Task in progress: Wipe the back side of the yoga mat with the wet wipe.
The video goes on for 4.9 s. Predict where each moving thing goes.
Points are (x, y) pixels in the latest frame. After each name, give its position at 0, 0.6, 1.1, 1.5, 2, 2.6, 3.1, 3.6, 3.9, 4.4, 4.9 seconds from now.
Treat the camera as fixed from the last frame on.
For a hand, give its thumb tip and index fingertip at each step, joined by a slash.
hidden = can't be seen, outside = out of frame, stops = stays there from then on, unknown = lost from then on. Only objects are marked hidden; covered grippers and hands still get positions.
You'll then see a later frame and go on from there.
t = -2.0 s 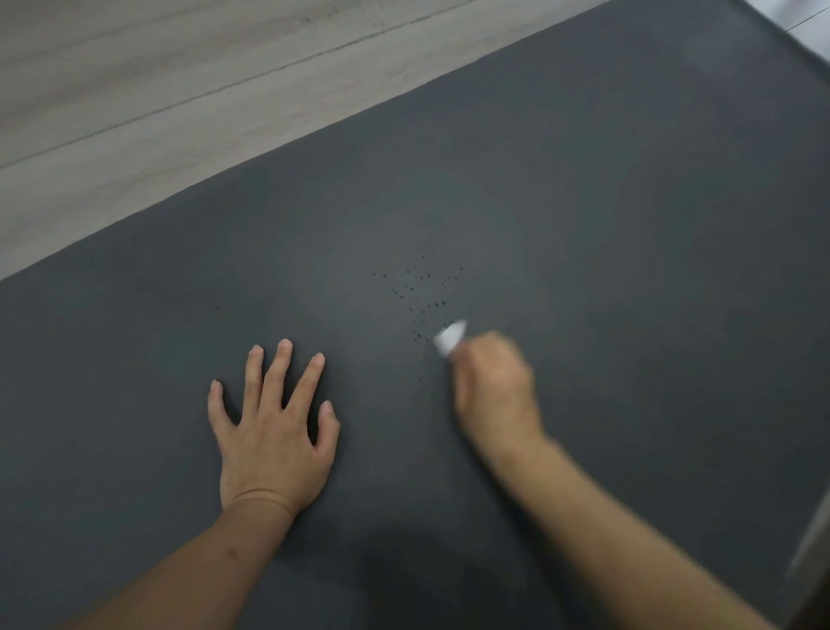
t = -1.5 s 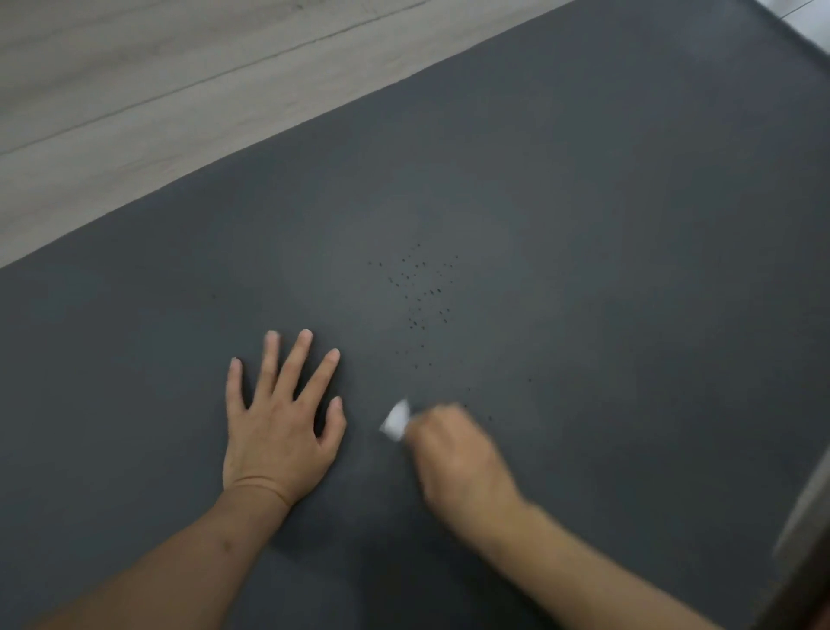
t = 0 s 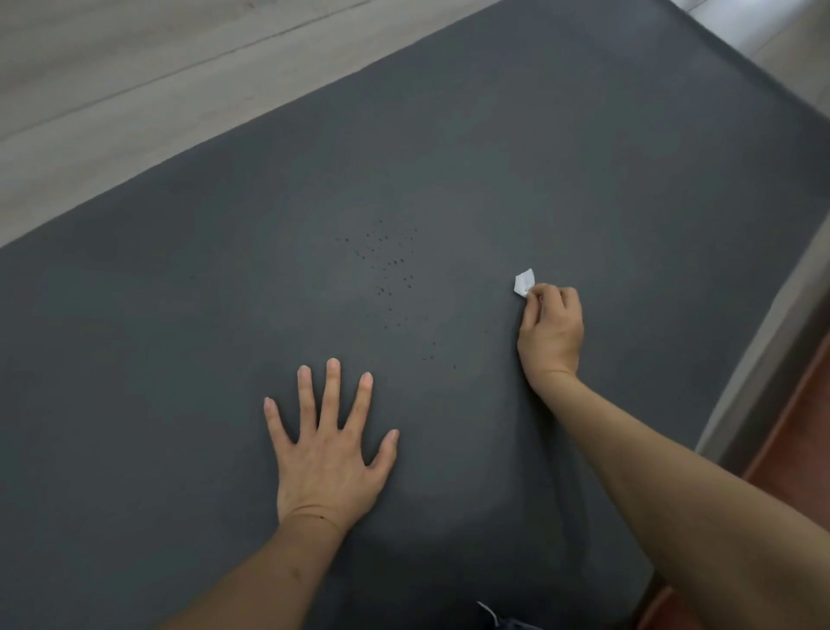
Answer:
white wet wipe: (524, 282) (524, 284) (421, 390) (468, 333) (454, 387) (446, 438) (458, 443) (478, 449) (511, 424) (502, 475) (498, 497)
left hand: (387, 431)/(357, 378) (385, 433)/(357, 377) (385, 430)/(359, 376) (389, 428)/(361, 373) (401, 448)/(370, 401) (441, 501)/(377, 425) (433, 507)/(382, 426) (432, 506)/(383, 427) (427, 500)/(390, 440) (474, 557)/(402, 471) (471, 561)/(410, 475)
right hand: (537, 297)/(533, 300) (530, 298)/(529, 305) (443, 396)/(439, 394) (488, 357)/(487, 363) (478, 409)/(476, 414) (475, 452)/(469, 452) (484, 460)/(481, 459) (506, 459)/(504, 463) (531, 451)/(525, 450) (525, 501)/(520, 499) (523, 522)/(519, 516)

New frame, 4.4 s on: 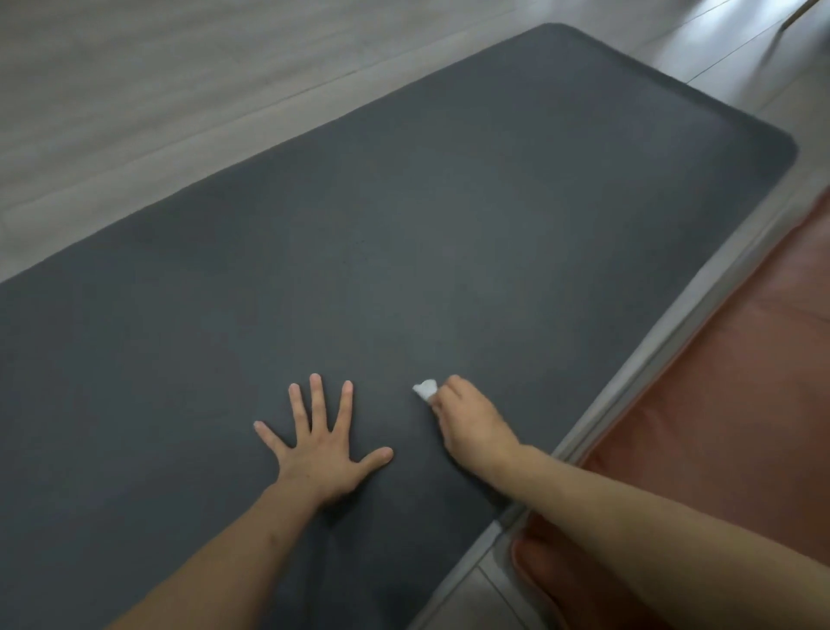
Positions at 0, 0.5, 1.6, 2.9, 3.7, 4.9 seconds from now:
white wet wipe: (425, 390) (424, 411) (489, 403) (473, 422) outside (317, 526)
left hand: (394, 446)/(345, 386) (393, 451)/(350, 388) (420, 484)/(364, 405) (301, 538)/(291, 485) (223, 622)/(209, 564) outside/(82, 605)
right hand: (444, 411)/(441, 410) (444, 430)/(442, 428) (512, 417)/(501, 403) (491, 442)/(485, 428) outside (335, 543)/(342, 543)

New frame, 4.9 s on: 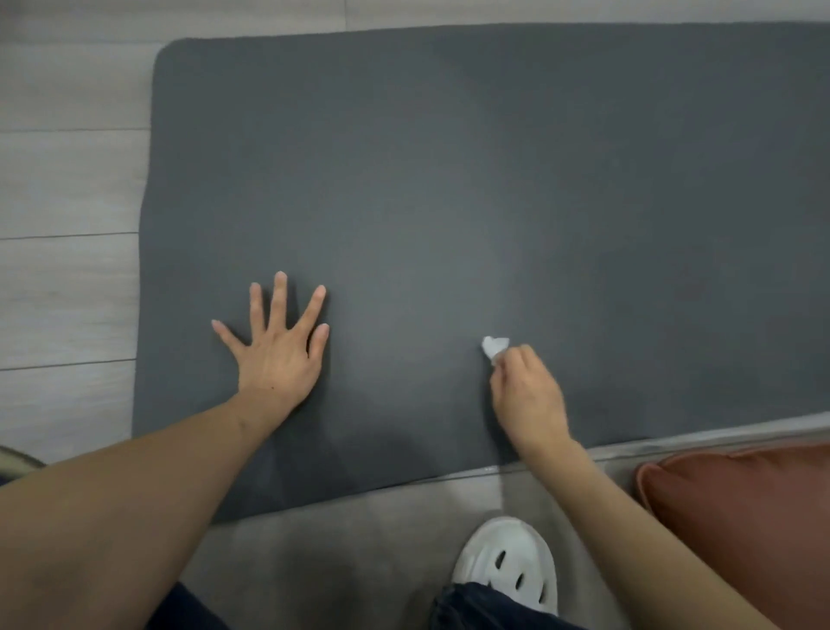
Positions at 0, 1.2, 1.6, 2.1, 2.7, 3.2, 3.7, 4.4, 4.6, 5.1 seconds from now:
white wet wipe: (494, 347) (483, 297) (546, 281) (513, 261) (486, 241) (480, 227) (500, 212) (349, 230) (488, 198) (484, 195)
left hand: (320, 326)/(319, 289) (326, 331)/(327, 296) (327, 331)/(326, 296) (327, 330)/(323, 293) (329, 330)/(326, 293) (327, 324)/(327, 289) (325, 272)/(319, 240) (322, 210)/(323, 212) (321, 173)/(319, 157) (329, 179)/(325, 149)
right hand: (503, 366)/(505, 371) (490, 319)/(483, 296) (554, 303)/(556, 308) (527, 281)/(529, 286) (500, 266)/(499, 260) (493, 251)/(488, 240) (511, 236)/(512, 231) (375, 246)/(369, 239) (495, 222)/(495, 223) (493, 204)/(493, 210)

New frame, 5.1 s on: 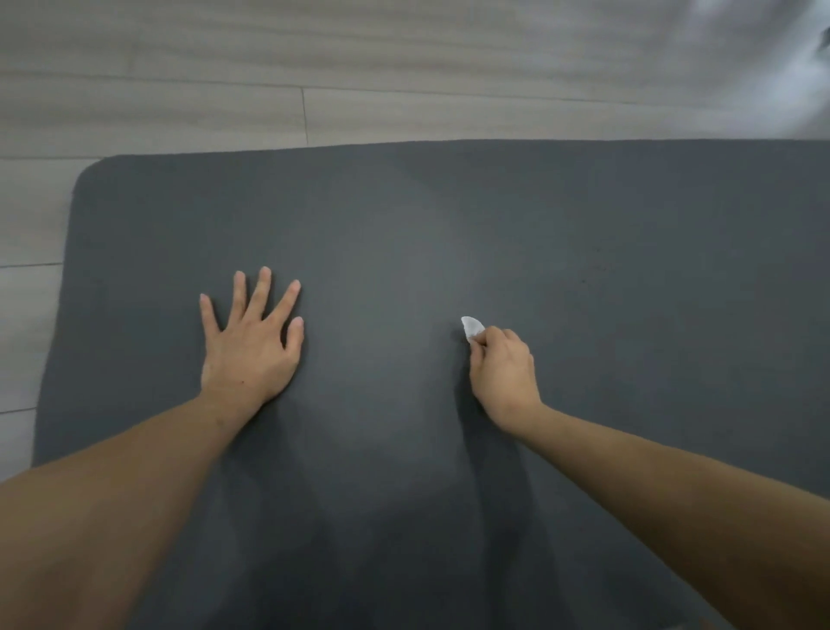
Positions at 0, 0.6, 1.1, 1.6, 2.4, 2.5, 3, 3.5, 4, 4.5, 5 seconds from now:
white wet wipe: (472, 327) (488, 301) (503, 288) (461, 274) (413, 252) (475, 240) (448, 234) (453, 224) (426, 210) (385, 197) (354, 190)
left hand: (295, 318)/(289, 281) (285, 287)/(288, 260) (289, 284)/(292, 251) (287, 282)/(292, 249) (281, 277)/(282, 242) (282, 277)/(284, 242) (282, 276)/(285, 243) (270, 249)/(277, 245) (270, 239)/(271, 207) (267, 231)/(268, 203) (266, 228)/(269, 202)
right hand: (484, 340)/(483, 343) (506, 323)/(504, 323) (513, 307)/(512, 308) (476, 290)/(474, 289) (431, 263)/(417, 255) (489, 256)/(486, 251) (466, 247)/(466, 249) (463, 240)/(465, 241) (439, 230)/(436, 226) (393, 221)/(388, 208) (366, 217)/(355, 200)

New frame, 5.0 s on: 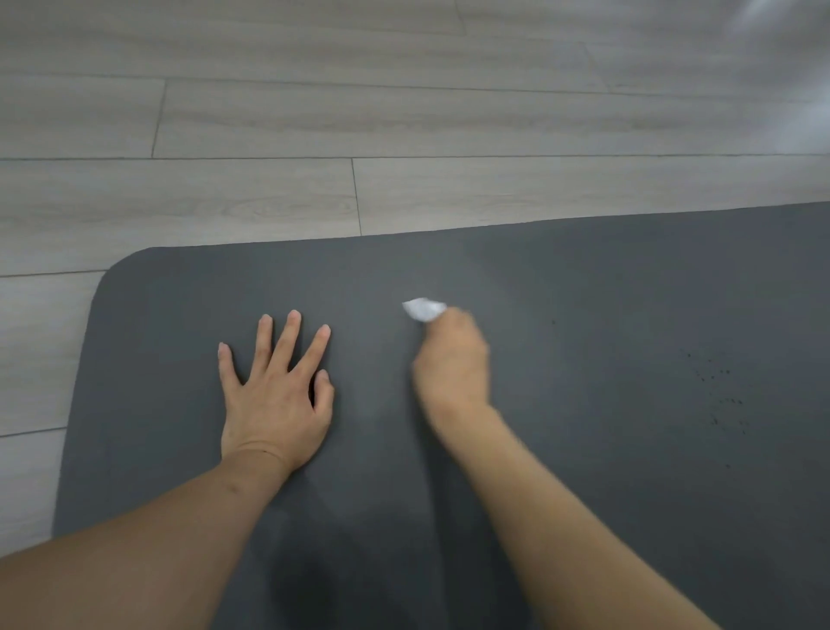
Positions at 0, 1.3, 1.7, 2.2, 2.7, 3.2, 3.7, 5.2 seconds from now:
white wet wipe: (424, 309) (510, 254) (464, 236) (459, 221) (458, 230) (365, 249) (351, 245) (270, 233)
left hand: (318, 371)/(319, 326) (317, 365)/(310, 317) (318, 367)/(310, 319) (318, 363)/(309, 317) (319, 361)/(301, 317) (303, 350)/(286, 311) (307, 352)/(286, 311) (156, 439)/(136, 390)
right hand: (439, 345)/(425, 320) (533, 275)/(530, 272) (488, 251)/(478, 244) (488, 238)/(483, 233) (488, 244)/(483, 239) (390, 262)/(390, 269) (372, 253)/(372, 252) (305, 253)/(294, 247)

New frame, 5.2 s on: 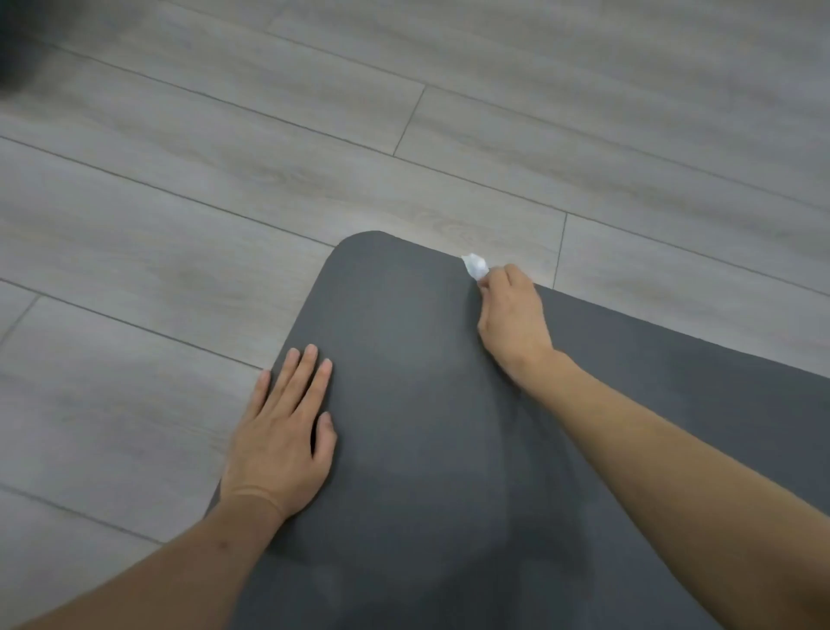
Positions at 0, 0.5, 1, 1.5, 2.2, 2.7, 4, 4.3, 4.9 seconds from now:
white wet wipe: (476, 266) (409, 293) (338, 342) (324, 285) (427, 274) (480, 313) (445, 326) (335, 437) (365, 273)
left hand: (323, 414)/(320, 361) (314, 410)/(302, 356) (315, 410)/(301, 356) (315, 412)/(300, 357) (314, 409)/(301, 355) (334, 419)/(340, 371) (261, 540)/(263, 473) (253, 541)/(259, 475) (251, 547)/(259, 476)
right hand: (499, 297)/(491, 287) (436, 329)/(424, 319) (381, 362)/(373, 363) (337, 314)/(329, 310) (463, 291)/(439, 277) (514, 336)/(506, 338) (478, 338)/(477, 342) (378, 435)/(378, 441) (391, 282)/(390, 286)

